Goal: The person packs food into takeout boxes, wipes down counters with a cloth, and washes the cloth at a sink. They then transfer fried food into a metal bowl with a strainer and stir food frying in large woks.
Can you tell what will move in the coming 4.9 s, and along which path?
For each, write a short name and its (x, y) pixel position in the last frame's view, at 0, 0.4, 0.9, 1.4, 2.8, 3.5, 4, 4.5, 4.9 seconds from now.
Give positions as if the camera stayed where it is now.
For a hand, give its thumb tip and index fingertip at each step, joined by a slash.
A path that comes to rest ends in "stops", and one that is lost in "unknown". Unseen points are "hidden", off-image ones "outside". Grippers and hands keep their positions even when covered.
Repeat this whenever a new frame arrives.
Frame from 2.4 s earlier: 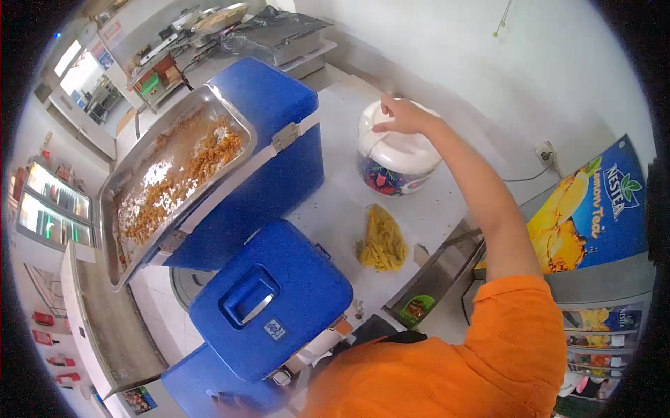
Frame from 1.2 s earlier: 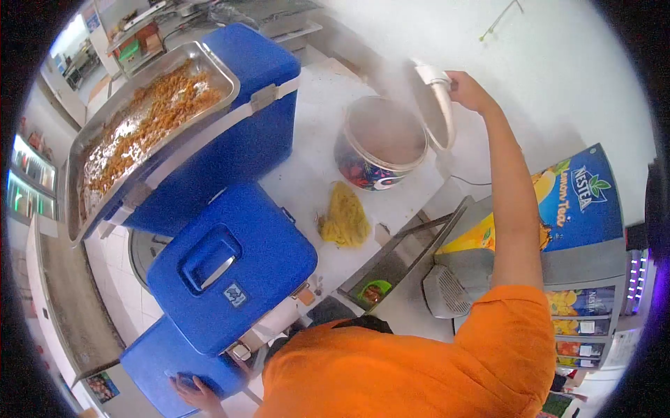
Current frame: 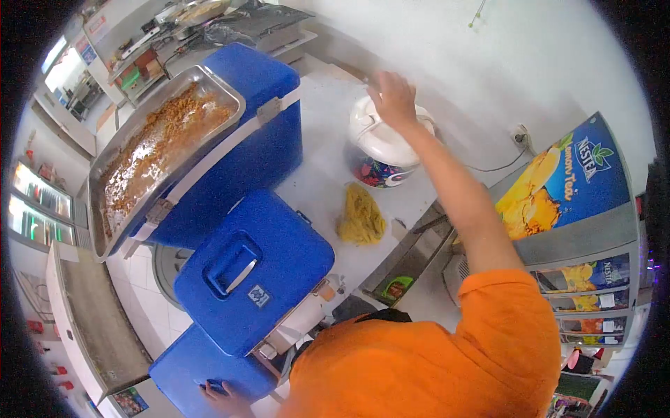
yellow cloth: (361, 217) (355, 212) (414, 186) (346, 208) outside (189, 415) (158, 374) (113, 318) (83, 263)
left hand: (225, 380)/(203, 387) (222, 382)/(207, 385) (229, 382)/(204, 385) (223, 379)/(205, 380) outside outside outside/(159, 417) (125, 363)/(129, 364) (106, 322)/(110, 324)
right hand: (370, 97)/(375, 87) (341, 212)/(346, 196) (411, 188)/(423, 174) (339, 216)/(347, 194) outside (186, 414)/(188, 412) (155, 373)/(157, 371) (111, 319)/(113, 316) (82, 265)/(85, 260)

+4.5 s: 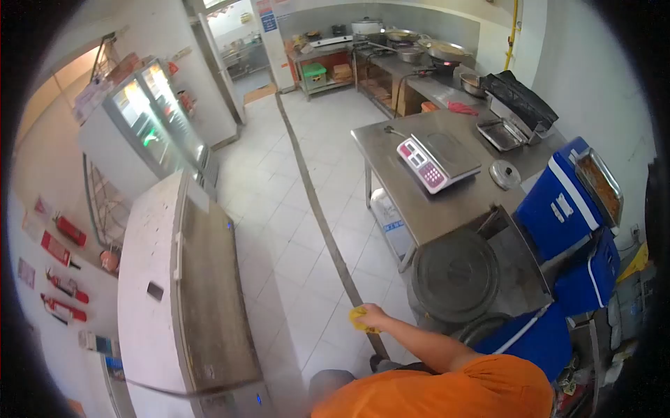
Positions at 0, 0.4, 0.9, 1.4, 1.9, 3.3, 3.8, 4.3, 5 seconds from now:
yellow cloth: (362, 319) (312, 223) (327, 137) (312, 97) (332, 104) (265, 52) (242, 53) (255, 51) (242, 46)
left hand: (302, 380)/(301, 381) (273, 312)/(271, 316) (255, 175)/(257, 178) (265, 146)/(264, 150) (266, 95)/(266, 96) (251, 62)/(251, 63) (238, 62)/(239, 64) (234, 63)/(234, 64) (234, 66)/(234, 67)
right hand: (355, 319)/(355, 315) (306, 224)/(311, 219) (321, 137)/(327, 136) (309, 96)/(312, 96) (330, 103)/(333, 104) (264, 52)/(265, 53) (244, 52)/(244, 52) (255, 50)/(256, 50) (242, 46)/(243, 45)

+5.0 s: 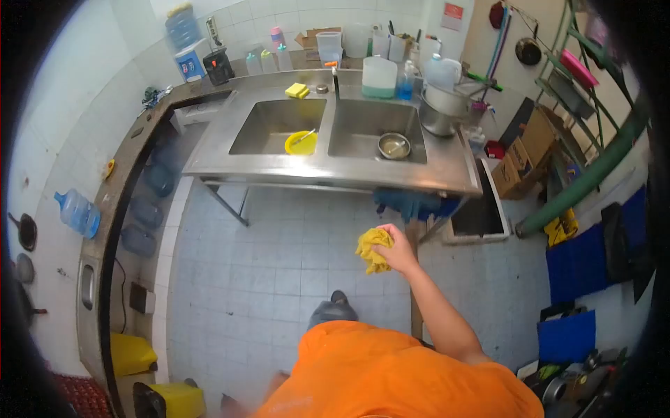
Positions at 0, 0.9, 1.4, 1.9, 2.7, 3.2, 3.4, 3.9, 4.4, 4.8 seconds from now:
yellow cloth: (374, 249) (346, 141) (354, 143) (369, 114) (374, 73) (377, 46) (372, 82) (357, 158) (361, 157) (366, 162)
orange faucet handle: (331, 65) (343, 54) (333, 65) stops
dark green faucet hose: (336, 86) (336, 86) (336, 86) (347, 103) (341, 106) stops
left hand: (293, 362)/(289, 362) (340, 62)/(332, 65) (343, 68)/(332, 65) (338, 82)/(340, 89) (351, 117)/(352, 122) (373, 130)/(378, 135) (364, 97)/(375, 97) (348, 148)/(351, 152) (363, 156)/(367, 156) (362, 157)/(362, 162)
right hand: (374, 247)/(376, 232) (342, 118)/(347, 125) (346, 128)/(347, 129) (361, 103)/(364, 104) (384, 88)/(382, 91) (378, 42)/(385, 41) (371, 77)/(376, 74) (360, 145)/(361, 151) (357, 152)/(362, 149) (358, 155)/(354, 158)

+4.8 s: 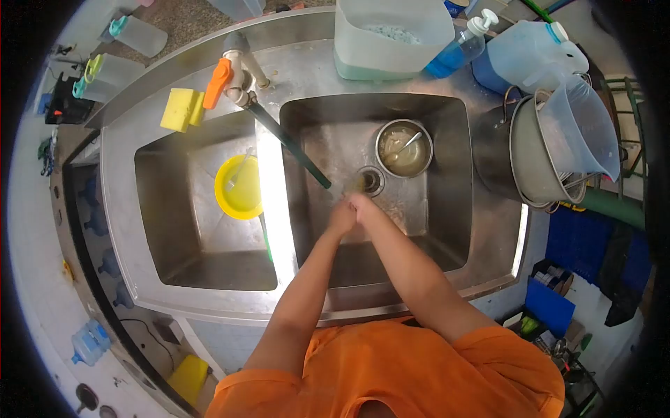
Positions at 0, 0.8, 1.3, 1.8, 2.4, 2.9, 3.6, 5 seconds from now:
yellow cloth: (356, 185) (354, 232) (321, 180) (341, 178) (355, 237) (188, 329) (154, 309) (154, 309)
orange faucet handle: (218, 83) (218, 83) (218, 83) (218, 83) (218, 83) (218, 83) (218, 83) (201, 92)
left hand: (352, 204)/(352, 205) (342, 252)/(340, 257) (336, 181)/(348, 180) (358, 212)/(357, 214) (331, 286)/(334, 288) (157, 343)/(162, 334) (311, 210)/(328, 203) (307, 180)/(314, 172)
right hand: (343, 187)/(337, 195) (355, 183)/(356, 187) (344, 196)/(349, 190) (342, 192)/(341, 194) (362, 178)/(363, 183) (333, 180)/(333, 182) (322, 185)/(321, 192) (202, 107)/(225, 89)

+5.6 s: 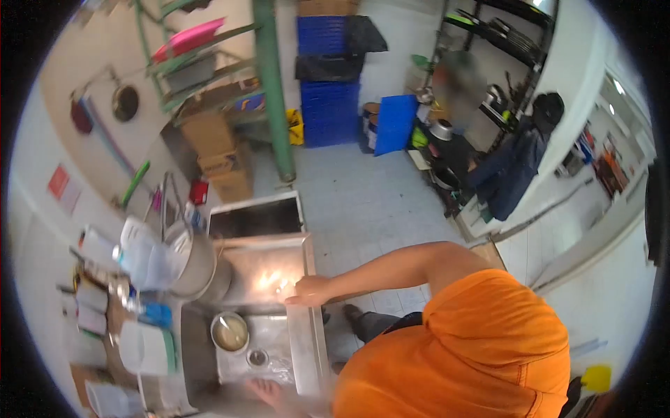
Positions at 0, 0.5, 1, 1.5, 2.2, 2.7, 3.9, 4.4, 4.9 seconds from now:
stainless steel mixing bowl: hidden (495, 94) (495, 94) (495, 94) (496, 95) (496, 97) (505, 94) (557, 178) (582, 195)
left hand: (248, 383)/(256, 383) (341, 220)/(330, 215) (443, 146)/(446, 151) (452, 111)/(451, 110) (495, 87)/(497, 84) (497, 85)/(501, 85) (504, 93)/(502, 89) (556, 165)/(556, 165) (580, 181)/(580, 182)
right hand: (289, 303)/(305, 300) (420, 226)/(417, 221) (437, 148)/(438, 144) (491, 198)/(484, 202) (484, 212)/(479, 213) (471, 205)/(470, 206) (501, 282)/(498, 285) (569, 201)/(568, 202) (560, 278)/(559, 284)

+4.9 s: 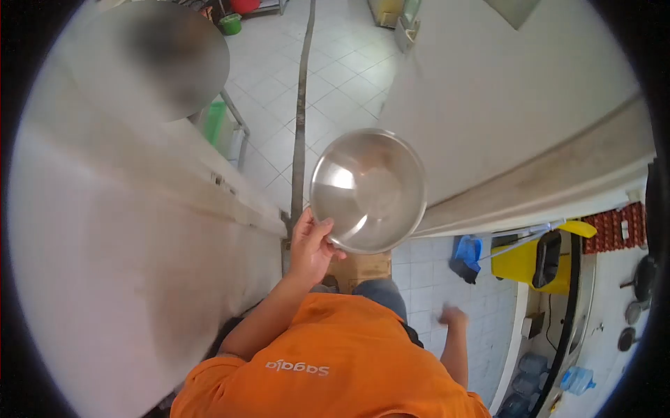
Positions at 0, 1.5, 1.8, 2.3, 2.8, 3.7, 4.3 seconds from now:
stainless steel mixing bowl: (367, 191) (202, 55) (203, 63) (187, 61) (173, 68) (150, 84) (139, 78)
long-handled wire strainer: hidden (103, 145) (103, 145) (103, 145) (103, 145) (106, 98) (130, 67)
batch of fried food strips: hidden (101, 150) (101, 150) (101, 150) (101, 150) (107, 101) (136, 76)
left hand: (328, 221)/(329, 211) (196, 52)/(197, 55) (205, 53)/(206, 54) (191, 49)/(191, 52) (177, 49)/(176, 52) (155, 63)/(155, 65) (147, 61)/(150, 57)
right hand: (436, 298)/(440, 294) (290, 30)/(291, 34) (245, 27)/(246, 30) (186, 40)/(187, 43) (110, 96)/(109, 103) (110, 70)/(111, 72) (126, 46)/(122, 52)

